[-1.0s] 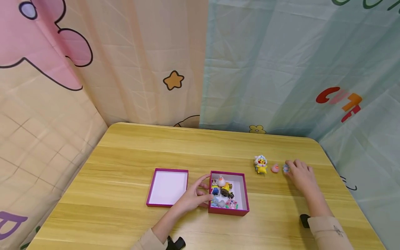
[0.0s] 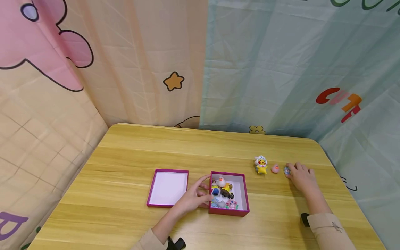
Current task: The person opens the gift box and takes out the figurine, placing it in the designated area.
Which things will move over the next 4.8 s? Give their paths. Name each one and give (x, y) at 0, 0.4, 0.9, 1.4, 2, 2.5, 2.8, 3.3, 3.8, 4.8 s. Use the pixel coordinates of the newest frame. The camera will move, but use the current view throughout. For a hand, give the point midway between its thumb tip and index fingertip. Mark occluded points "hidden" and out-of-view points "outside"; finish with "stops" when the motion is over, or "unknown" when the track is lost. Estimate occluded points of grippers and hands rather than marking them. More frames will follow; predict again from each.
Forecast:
right hand: (287, 171) (287, 171) (284, 168) (276, 158) (243, 166) (224, 180) (220, 182) (219, 183) stops

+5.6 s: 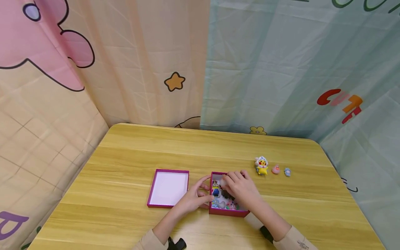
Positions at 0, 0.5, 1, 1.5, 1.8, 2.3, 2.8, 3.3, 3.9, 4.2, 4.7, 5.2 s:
white duck figurine: (223, 183) (234, 176) (254, 168) (273, 167) (283, 167) (294, 168) (299, 171) (299, 172) stops
right hand: (222, 184) (234, 178) (254, 171) (274, 169) (284, 169) (294, 169) (299, 172) (298, 174) (301, 176) stops

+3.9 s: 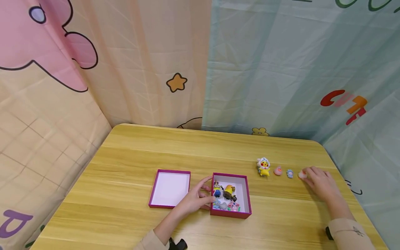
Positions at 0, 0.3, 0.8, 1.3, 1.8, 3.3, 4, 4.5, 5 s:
right hand: (303, 177) (305, 178) (304, 178) (305, 177) (303, 168) (239, 178) (229, 190) stops

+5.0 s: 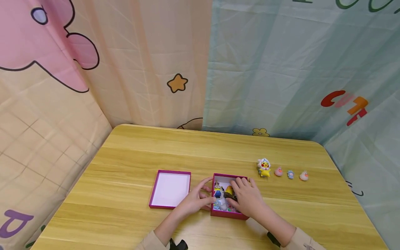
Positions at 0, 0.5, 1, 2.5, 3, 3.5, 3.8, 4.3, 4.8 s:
yellow and black figurine: (229, 192) (229, 192) (229, 193) (236, 182) (254, 178) (264, 183) (266, 186) stops
right hand: (228, 193) (227, 194) (227, 195) (234, 184) (253, 179) (263, 186) (264, 189) stops

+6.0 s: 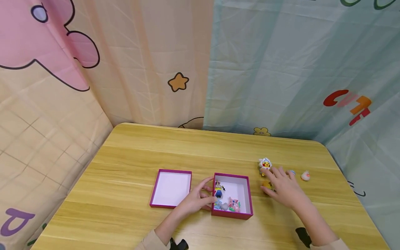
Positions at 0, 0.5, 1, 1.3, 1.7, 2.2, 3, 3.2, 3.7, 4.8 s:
rabbit figurine in yellow and blue: (219, 190) (219, 190) (219, 190) (219, 190) (219, 190) (219, 190) (218, 189) (218, 189) (219, 189) (245, 182)
right hand: (260, 180) (238, 183) (221, 190) (218, 190) (217, 190) (216, 191) (215, 192) (216, 192) (216, 191) (243, 183)

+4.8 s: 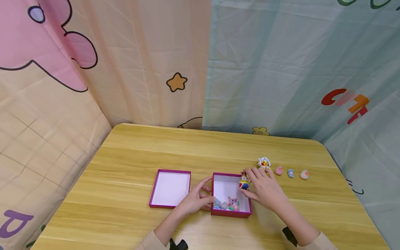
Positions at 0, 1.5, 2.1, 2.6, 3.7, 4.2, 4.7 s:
rabbit figurine in yellow and blue: (244, 181) (285, 189) stops
right hand: (242, 182) (283, 189) (280, 190) (279, 190) (275, 182) (249, 182) (230, 193)

